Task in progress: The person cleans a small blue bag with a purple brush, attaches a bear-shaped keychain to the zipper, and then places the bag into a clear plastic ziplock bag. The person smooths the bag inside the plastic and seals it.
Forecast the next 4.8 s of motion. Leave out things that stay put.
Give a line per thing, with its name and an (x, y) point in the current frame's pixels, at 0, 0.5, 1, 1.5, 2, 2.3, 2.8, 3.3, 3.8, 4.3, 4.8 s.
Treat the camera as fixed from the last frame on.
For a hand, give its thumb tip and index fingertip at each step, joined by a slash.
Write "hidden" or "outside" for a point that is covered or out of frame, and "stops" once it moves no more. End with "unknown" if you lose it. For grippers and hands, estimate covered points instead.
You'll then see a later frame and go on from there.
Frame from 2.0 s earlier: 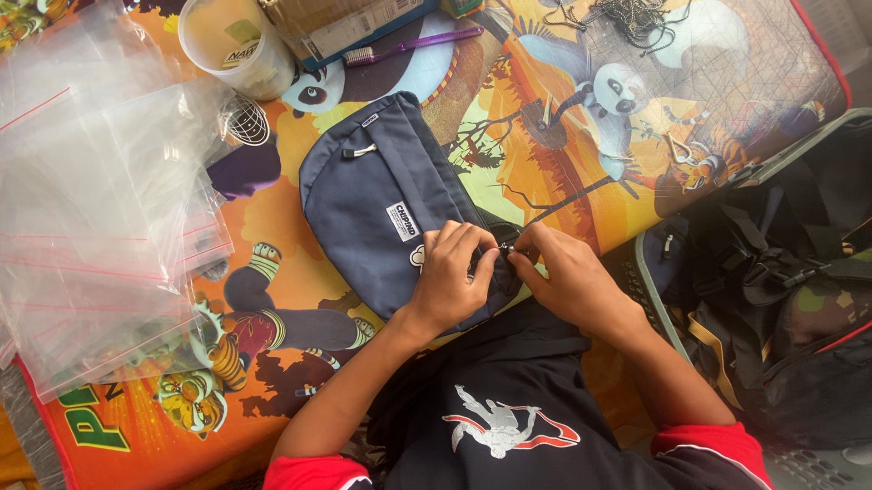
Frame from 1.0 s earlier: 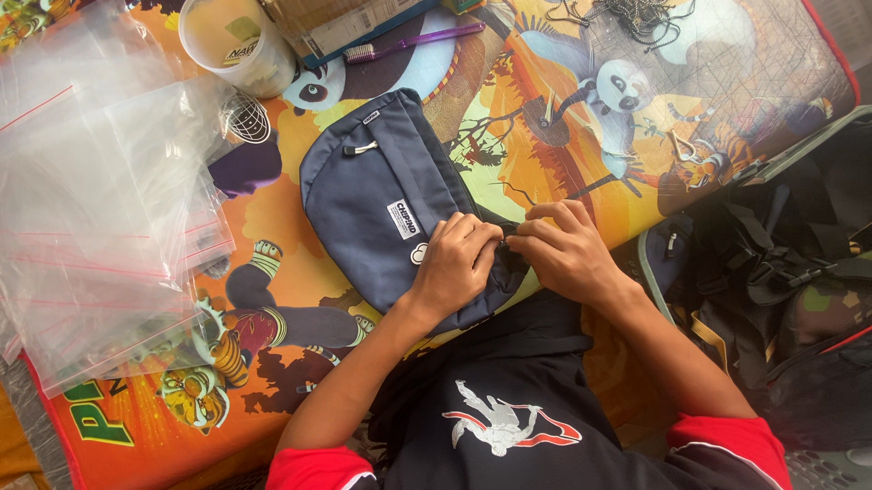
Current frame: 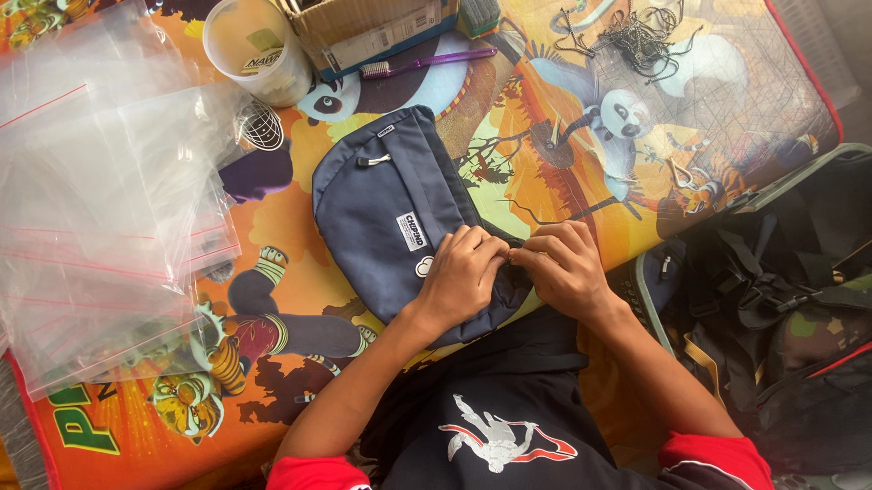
bear-shaped tag on a string: (426, 268) (426, 269) (427, 268) (426, 268) (428, 268) (427, 269) (426, 269) (466, 291) (466, 295) (473, 289) (465, 274)
left hand: (502, 258)/(507, 258) (503, 259)/(506, 259) (499, 261)/(506, 261) (500, 258)/(504, 247) (505, 260)/(509, 252) (505, 260)/(507, 253) (505, 262)/(509, 256) (465, 236)/(500, 229) (463, 233)/(501, 230) (473, 257)/(494, 247) (468, 279)/(483, 262)
right hand: (520, 248)/(514, 258) (520, 249)/(514, 257) (516, 251)/(515, 255) (510, 251)/(510, 251) (512, 251)/(531, 256) (509, 265)/(511, 260) (513, 262)/(514, 267) (480, 276)/(481, 277) (467, 283)/(472, 276) (481, 273)/(485, 269) (486, 268)/(487, 267)

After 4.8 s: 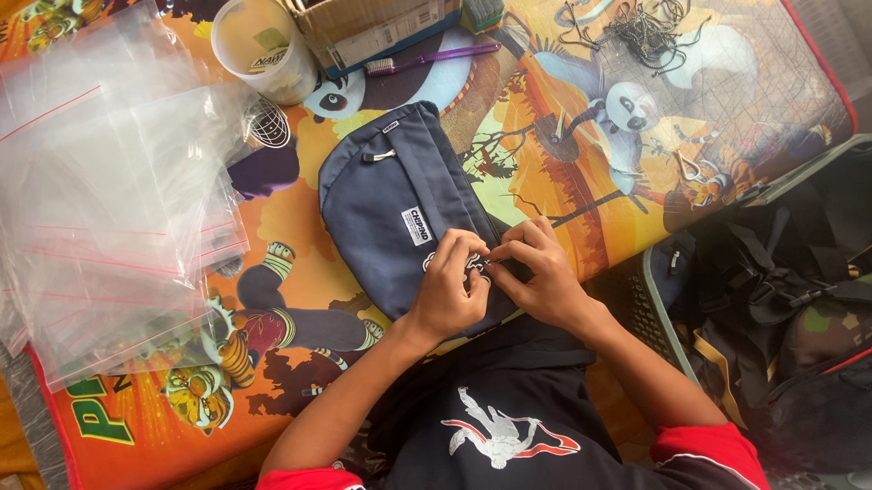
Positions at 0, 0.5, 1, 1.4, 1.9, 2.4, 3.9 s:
left hand: (471, 274)/(486, 256) (485, 265)/(484, 265) (463, 277)/(482, 263) (472, 271)/(479, 266) (485, 262)/(487, 265) stops
right hand: (489, 263)/(490, 261) (529, 254)/(528, 244) (528, 259)/(533, 254) (521, 267)/(531, 269) (501, 260)/(506, 261) (503, 252)/(496, 236) (492, 256)/(488, 258)

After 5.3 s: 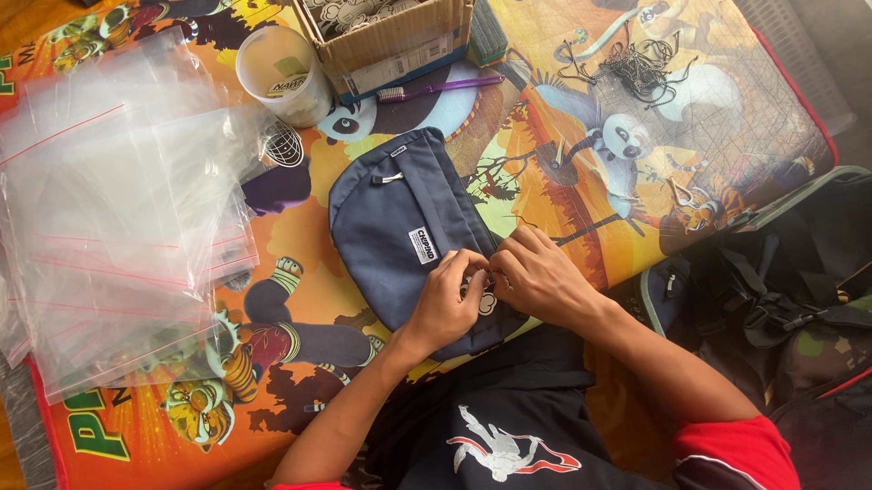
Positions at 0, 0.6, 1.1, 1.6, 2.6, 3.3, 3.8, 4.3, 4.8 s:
left hand: (483, 273)/(487, 271) (488, 276)/(490, 276) (485, 274)/(484, 282) (482, 269)/(482, 279) (482, 284)/(480, 289) (479, 282)/(477, 290) (482, 280)/(480, 288) (483, 276)/(487, 282) (487, 277)/(486, 279)
right hand: (494, 267)/(505, 270) (493, 276)/(498, 276) (490, 277)/(497, 279) (497, 275)/(503, 277) (489, 282)/(502, 284) (500, 271)/(512, 274) (494, 283)/(504, 289) (494, 270)/(497, 279) (493, 267)/(494, 278)

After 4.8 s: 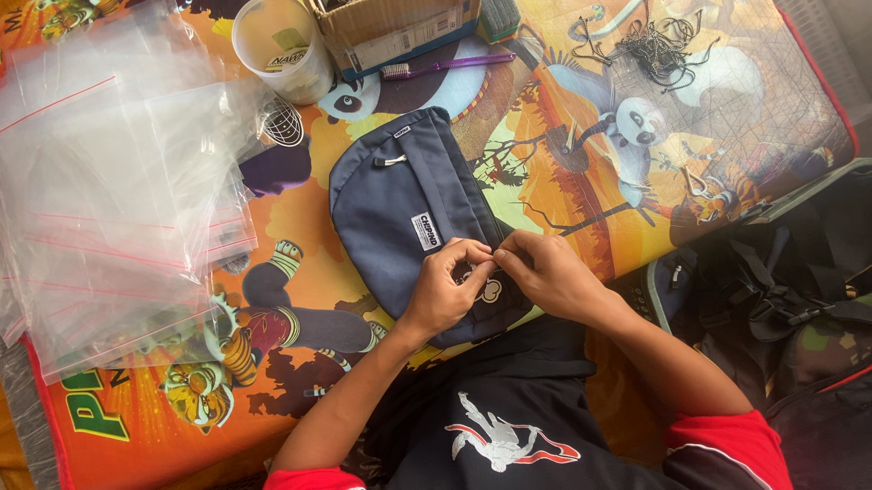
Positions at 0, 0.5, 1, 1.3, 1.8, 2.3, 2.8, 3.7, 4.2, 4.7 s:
navy blue zip bag: (414, 219) (413, 218) (413, 218) (412, 217) (412, 217) (412, 217) (412, 217) (413, 218) (416, 221) (441, 223)
bear-shaped tag on a string: (480, 282) (479, 282) (478, 282) (473, 281) (478, 281) (477, 282) (477, 282) (477, 282) (487, 274) (541, 88)
left hand: (492, 264)/(491, 265) (488, 262)/(489, 269) (490, 261)/(489, 271) (492, 262)/(490, 268) (490, 260)/(490, 268) (491, 262)/(489, 272) (489, 261)/(487, 271) (488, 261)/(486, 271) (492, 290)/(492, 274) (455, 388)/(454, 337)
right hand: (499, 253)/(499, 265) (498, 263)/(502, 261) (496, 265)/(503, 272) (490, 266)/(506, 263) (504, 259)/(508, 261) (504, 260)/(509, 264) (501, 260)/(506, 262) (507, 260)/(518, 267) (466, 213)/(475, 196) (450, 152)/(478, 114)

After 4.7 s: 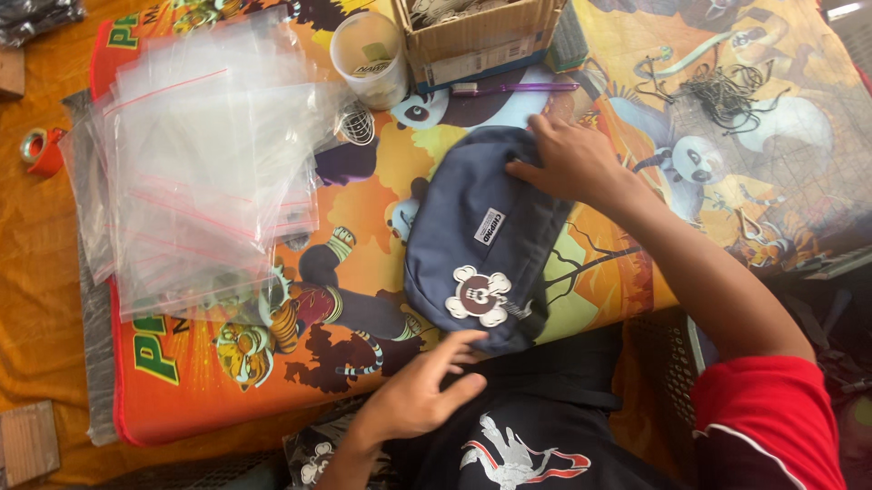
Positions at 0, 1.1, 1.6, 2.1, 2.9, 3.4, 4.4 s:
navy blue zip bag: (485, 234) (657, 189) (639, 173) stops
clear plastic ziplock bag: hidden hidden hidden (195, 180) (198, 186) (201, 186) (464, 230)
left hand: (481, 382)/(487, 336) (556, 103)/(550, 82) (408, 246)/(416, 227) (244, 294)/(235, 274) (234, 293)/(226, 274) (235, 308)/(227, 289) (426, 237)/(431, 196)
right hand: (505, 166)/(537, 135) (699, 263)/(713, 307) (494, 248)/(509, 229) (273, 246)/(250, 214) (261, 262)/(262, 254) (270, 246)/(253, 247) (532, 270)/(526, 254)

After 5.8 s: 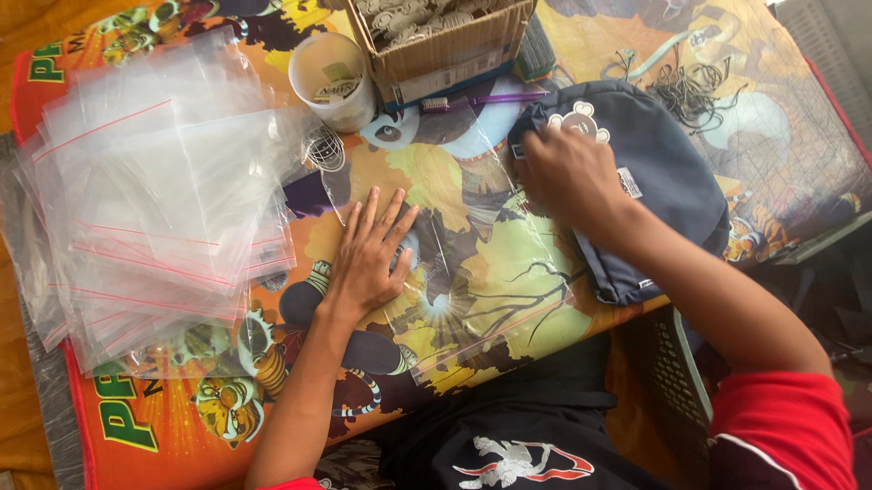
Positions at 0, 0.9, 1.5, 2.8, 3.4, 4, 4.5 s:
purple toothbrush: (488, 99) (428, 258) (436, 285) (416, 218) (404, 214) stops
clear plastic ziplock bag: (466, 259) (454, 242) stops
left hand: (408, 255)/(417, 208) (356, 243)/(366, 214) (364, 253)/(367, 217) (395, 300)/(375, 212) (393, 300)/(381, 224) stops
right hand: (524, 169)/(534, 157) (443, 269)/(439, 262) (456, 295)/(448, 296) (435, 217)/(432, 209) (349, 153)/(341, 151) (344, 163)/(335, 160) (357, 162)/(344, 166)

